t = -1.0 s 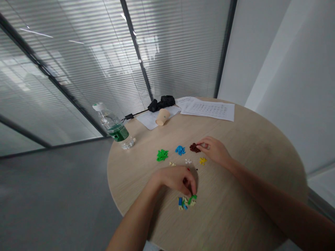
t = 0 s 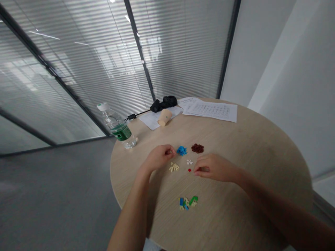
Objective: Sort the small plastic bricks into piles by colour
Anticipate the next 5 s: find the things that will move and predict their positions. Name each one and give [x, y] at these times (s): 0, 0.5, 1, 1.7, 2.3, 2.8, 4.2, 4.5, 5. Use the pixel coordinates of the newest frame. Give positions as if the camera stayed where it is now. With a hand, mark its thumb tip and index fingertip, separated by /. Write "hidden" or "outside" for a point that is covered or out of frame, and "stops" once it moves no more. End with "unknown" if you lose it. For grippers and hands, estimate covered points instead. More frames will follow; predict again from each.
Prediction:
small red brick: [191, 180] [189, 170] [188, 171] [190, 176] [190, 176] hidden hidden hidden hidden
small green brick: [196, 197] [196, 197] [196, 198] [193, 159] [191, 155] hidden hidden hidden hidden
small green brick: hidden hidden hidden hidden hidden hidden [193, 194] [189, 175] [190, 162]
left hand: [172, 156]/[175, 157] [186, 171]/[188, 172] [187, 171]/[190, 168] [191, 158]/[190, 163] [188, 154]/[186, 160] [164, 150]/[162, 154] [177, 150]/[174, 155] [185, 155]/[183, 162] [190, 162]/[187, 165]
right hand: [195, 171]/[196, 173] [200, 179]/[199, 182] [199, 199]/[195, 201] [195, 160]/[195, 161] [194, 161]/[193, 160] [193, 197]/[192, 200] [196, 194]/[193, 196] [192, 179]/[192, 180] [193, 163]/[192, 164]

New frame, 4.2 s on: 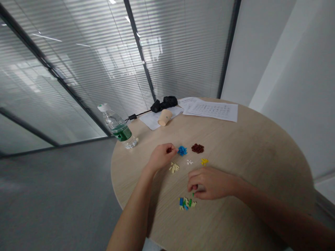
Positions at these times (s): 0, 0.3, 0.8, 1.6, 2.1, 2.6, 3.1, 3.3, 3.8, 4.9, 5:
small green brick: [193, 195] [190, 175] [190, 162] hidden hidden hidden hidden hidden hidden hidden hidden
small green brick: hidden hidden hidden [189, 204] [190, 203] [192, 197] [191, 162] hidden hidden hidden hidden
small cream brick: hidden hidden hidden hidden hidden hidden hidden hidden [194, 205] [188, 163] [180, 163]
left hand: [177, 150]/[174, 155] [185, 156]/[183, 162] [190, 162]/[187, 165] [167, 151]/[164, 153] [168, 151]/[165, 152] [175, 149]/[175, 153] [191, 162]/[188, 166] [175, 153]/[174, 155] [165, 152]/[162, 153] [187, 164]/[185, 167] [181, 164]/[181, 167]
right hand: [196, 194]/[193, 196] [192, 179]/[192, 181] [193, 163]/[192, 164] [193, 198]/[188, 204] [192, 200]/[190, 204] [193, 194]/[194, 196] [195, 162]/[194, 163] [194, 174]/[193, 175] [197, 208]/[194, 206] [192, 167]/[192, 168] [191, 173]/[191, 174]

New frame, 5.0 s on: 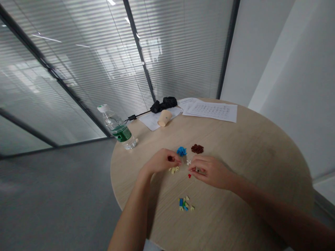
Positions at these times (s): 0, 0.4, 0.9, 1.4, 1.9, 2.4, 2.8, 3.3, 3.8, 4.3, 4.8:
pile of mixed-colour bricks: [185, 204] [185, 204] [185, 204] [185, 204] [185, 204] [185, 204] [185, 204] [185, 204] [182, 202] [197, 196] [197, 195]
small cream brick: hidden hidden [191, 171] [192, 165] [177, 165] hidden hidden hidden hidden hidden hidden
small cream brick: [192, 208] [192, 208] [192, 208] [192, 208] [192, 208] [191, 206] [191, 169] [178, 165] hidden hidden hidden
blue brick: hidden hidden hidden hidden hidden hidden [181, 202] [181, 202] [181, 201] [189, 187] [196, 175]
left hand: [181, 164]/[181, 167] [178, 168]/[178, 169] [187, 170]/[188, 172] [193, 167]/[190, 171] [176, 166]/[174, 169] [178, 166]/[173, 169] [192, 168]/[185, 174] [181, 166]/[175, 170] [178, 166]/[173, 169] [181, 167]/[172, 169] [190, 168]/[185, 173]
right hand: [191, 173]/[191, 175] [189, 200]/[186, 200] [191, 175]/[193, 175] [193, 168]/[195, 168] [195, 209]/[195, 199] [195, 205]/[193, 207] [193, 172]/[195, 173] [191, 177]/[191, 178] [184, 215]/[181, 214] [199, 194]/[196, 198] [198, 178]/[194, 175]

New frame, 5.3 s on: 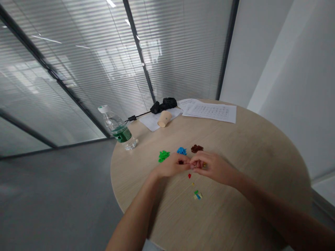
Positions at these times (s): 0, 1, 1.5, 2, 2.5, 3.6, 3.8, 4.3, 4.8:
blue brick: [191, 165] [181, 151] hidden hidden hidden hidden hidden hidden hidden
small cream brick: hidden [200, 193] [195, 169] [171, 157] [175, 163] hidden hidden hidden hidden
small green brick: [196, 192] [196, 192] [196, 192] [196, 192] [196, 193] [191, 166] [190, 169] [167, 152] hidden
left hand: [194, 166]/[186, 173] [180, 152]/[179, 152] [195, 167]/[191, 173] [173, 157]/[172, 159] [174, 161]/[169, 162] [194, 165]/[190, 169] [193, 168]/[189, 172] [167, 151]/[166, 154] [163, 151]/[161, 153]
right hand: [193, 169]/[192, 166] [203, 197]/[203, 196] [195, 171]/[198, 171] [198, 189]/[198, 188] [197, 192]/[192, 195] [193, 167]/[195, 167] [192, 168]/[194, 168] [193, 174]/[192, 176] [194, 185]/[193, 188]

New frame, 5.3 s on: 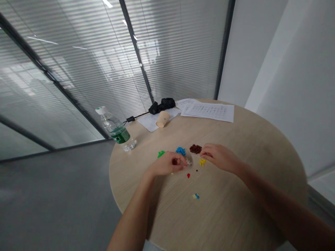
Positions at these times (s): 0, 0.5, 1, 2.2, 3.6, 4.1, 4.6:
small cream brick: [194, 197] [194, 197] [196, 196] [177, 165] hidden hidden hidden
small blue brick: [198, 197] [198, 197] [198, 197] [198, 195] [198, 191] [194, 168] [184, 150]
left hand: [185, 168]/[186, 169] [193, 199]/[196, 196] [194, 201]/[194, 198] [173, 169]/[175, 170] [173, 162]/[172, 163] [192, 164]/[188, 171] [185, 153]/[183, 156]
right hand: [202, 155]/[201, 158] [201, 157]/[201, 160] [200, 159]/[200, 161] [200, 200]/[198, 197] [201, 198]/[200, 190] [193, 173]/[196, 171] [195, 179]/[198, 177]

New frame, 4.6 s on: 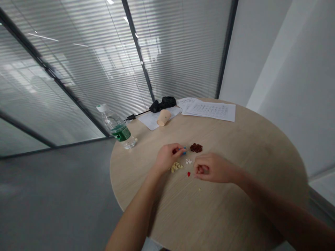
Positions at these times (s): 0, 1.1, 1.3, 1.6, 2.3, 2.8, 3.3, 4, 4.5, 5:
pile of yellow bricks: [203, 161] [203, 161] [203, 161] [203, 161] [203, 161] [203, 162] [216, 172] [237, 190] stops
tiny cream brick: [199, 189] [194, 162] [193, 161] [177, 160] hidden hidden hidden hidden hidden hidden
left hand: [186, 152]/[184, 155] [196, 161]/[191, 167] [194, 161]/[189, 165] [176, 160]/[175, 162] [173, 163]/[176, 161] [184, 170]/[186, 169] [183, 170]/[184, 172] [183, 169]/[183, 171] [182, 168]/[181, 169] [181, 167]/[182, 168]
right hand: [196, 178]/[198, 176] [194, 164]/[197, 165] [192, 164]/[194, 161] [196, 153]/[194, 152] [196, 153]/[194, 154] [200, 163]/[197, 165] [204, 167]/[201, 168] [234, 182]/[229, 182] [186, 165]/[183, 166] [203, 166]/[200, 168]

